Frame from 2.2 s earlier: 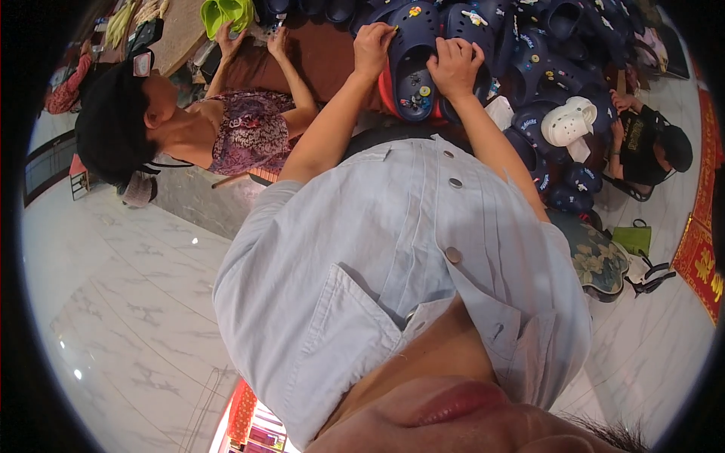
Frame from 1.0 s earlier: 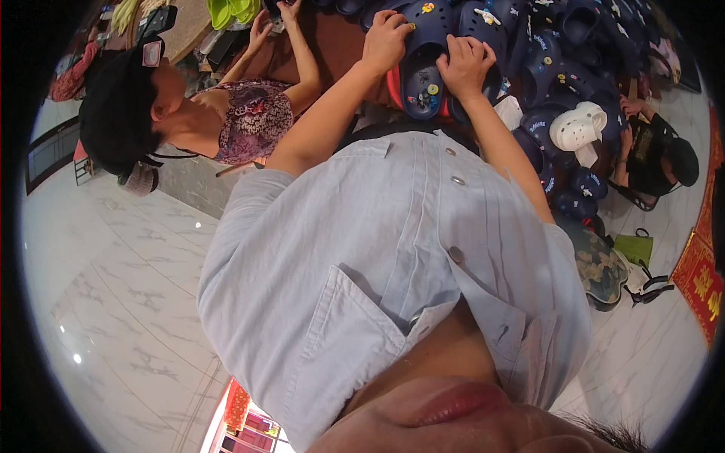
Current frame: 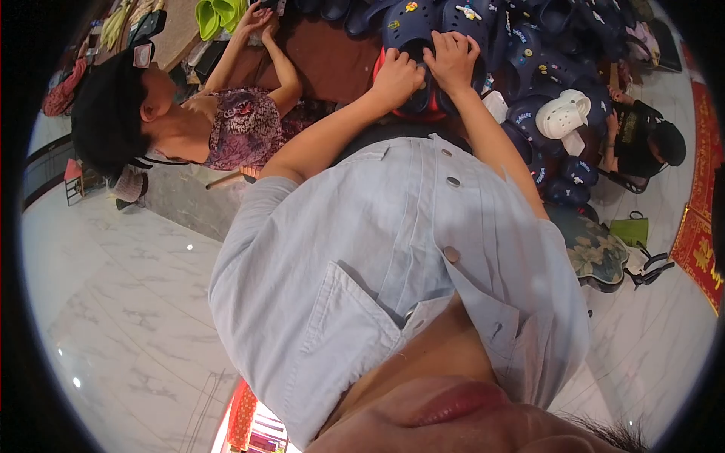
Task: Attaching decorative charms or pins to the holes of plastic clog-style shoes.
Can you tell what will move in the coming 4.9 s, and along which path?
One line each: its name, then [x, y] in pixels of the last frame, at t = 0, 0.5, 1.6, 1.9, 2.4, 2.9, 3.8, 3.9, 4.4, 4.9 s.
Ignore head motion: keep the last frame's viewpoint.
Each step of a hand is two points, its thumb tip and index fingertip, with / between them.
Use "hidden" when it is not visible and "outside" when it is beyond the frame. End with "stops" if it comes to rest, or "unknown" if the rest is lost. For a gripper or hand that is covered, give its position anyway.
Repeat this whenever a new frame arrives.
navy clog with white rocket charm: [467, 32] [467, 32] [462, 54] [461, 54] [461, 56] [461, 55] stops
small white and red charm: hidden [412, 40] [491, 38] [488, 37] [483, 36] stops
small light blue figure charm: hidden hidden [452, 83] [452, 83] [452, 83] [452, 83] [452, 83] [452, 83] [460, 69] [469, 55]
left hand: [413, 80]/[414, 75] [400, 43]/[412, 43] [447, 78]/[457, 56] [446, 77]/[449, 58] stops
right hand: [428, 50]/[435, 36] [447, 51]/[449, 39] [490, 43]/[493, 43] [487, 41]/[491, 40] [484, 43]/[485, 40] [486, 50]/[481, 41] [488, 60]/[484, 48] [487, 75]/[487, 59] [456, 94]/[452, 82] [471, 63]/[473, 57]

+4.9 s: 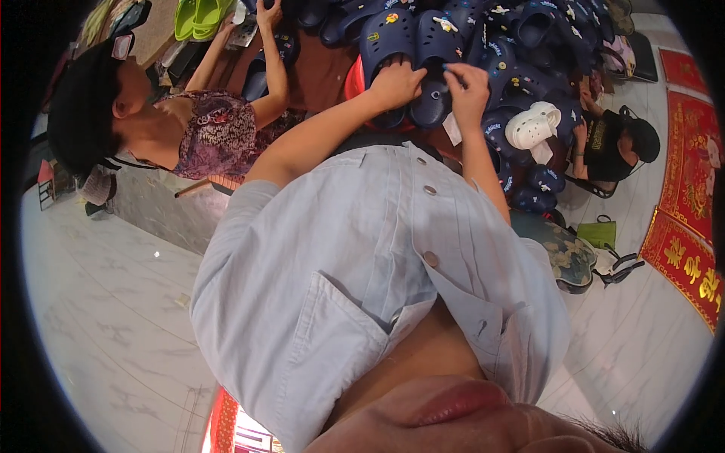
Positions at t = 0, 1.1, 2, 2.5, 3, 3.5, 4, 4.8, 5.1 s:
blue ring charm: [435, 95] [435, 95] hidden hidden [469, 63] [456, 61] stops
small light blue figure charm: [445, 68] [431, 35] stops
round yellow charm: hidden hidden hidden hidden hidden hidden hidden [397, 94] [395, 76]
left hand: [419, 88]/[424, 71] [421, 88]/[425, 73] [417, 85]/[422, 69] [415, 86]/[421, 69] [415, 84]/[422, 69] [415, 87]/[421, 70] [416, 86]/[422, 70] [388, 87]/[397, 80] [396, 97]/[399, 91]
right hand: [446, 76]/[449, 70] [446, 41]/[433, 36] [435, 99]/[432, 88] [433, 97]/[432, 88] [469, 65]/[471, 65] [459, 68]/[460, 65] [463, 75]/[457, 63] [415, 85]/[412, 69] [405, 79]/[405, 70]

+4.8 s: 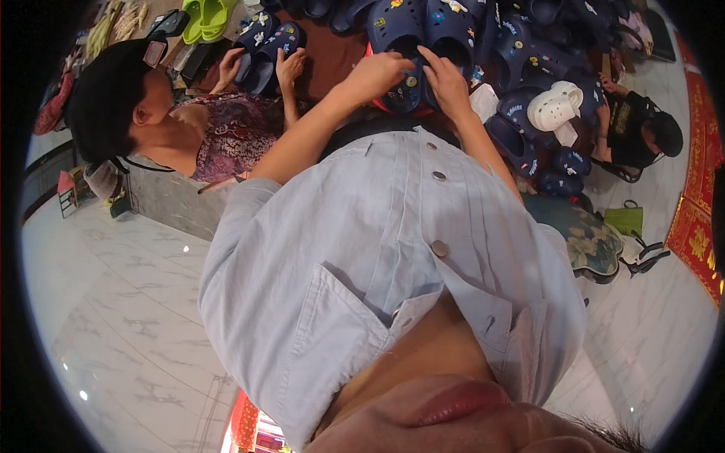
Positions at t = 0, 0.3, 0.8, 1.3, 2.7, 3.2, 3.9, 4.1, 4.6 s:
navy clog with yellow duck charm: [399, 41] [399, 41] [399, 49] [398, 49] [395, 57] [394, 58] [397, 45] stops
round yellow charm: [411, 82] [407, 64] [400, 32] [414, 12] hidden hidden hidden hidden hidden
left hand: [402, 75]/[410, 67] [411, 85]/[414, 78] [403, 36]/[401, 27] [415, 16]/[411, 9] [406, 30]/[412, 26] [406, 31]/[411, 28] [409, 24]/[414, 13] [407, 23]/[418, 8] [405, 25]/[417, 2]
right hand: [429, 71]/[424, 55] [418, 65]/[417, 56] [418, 64]/[417, 55] [416, 66]/[416, 56] stops

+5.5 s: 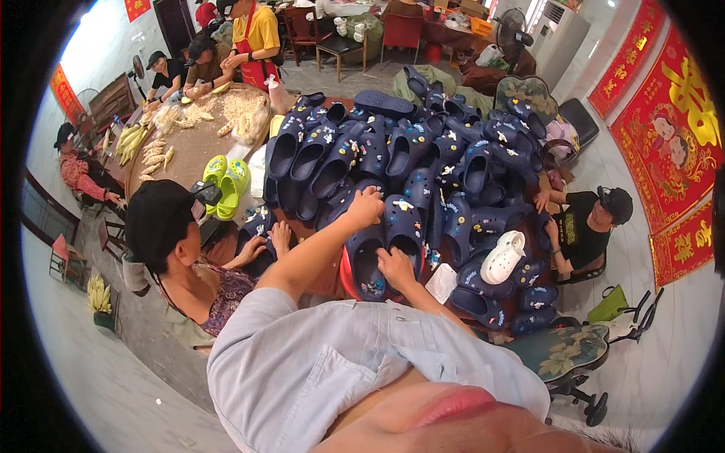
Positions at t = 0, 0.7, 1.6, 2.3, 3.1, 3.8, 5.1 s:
navy clog with yellow duck charm: [366, 247] [367, 263] [367, 248] stops
left hand: [373, 225]/[376, 214] [379, 234]/[375, 231] [359, 227]/[363, 220] [375, 222]/[373, 218] [373, 218]/[373, 215] [371, 222]/[370, 220] [370, 220]/[376, 216]

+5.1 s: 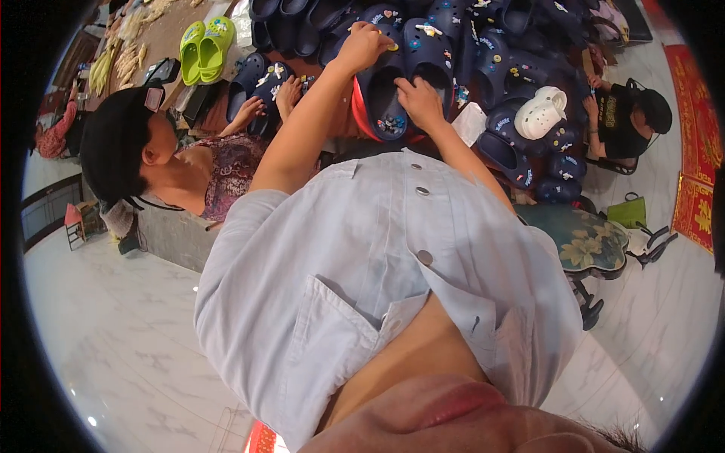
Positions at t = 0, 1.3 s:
round yellow charm: [393, 46] [348, 101]
left hand: [385, 48]/[392, 43] [343, 93]/[347, 95]
right hand: [399, 93]/[397, 83] [395, 118]/[392, 103]

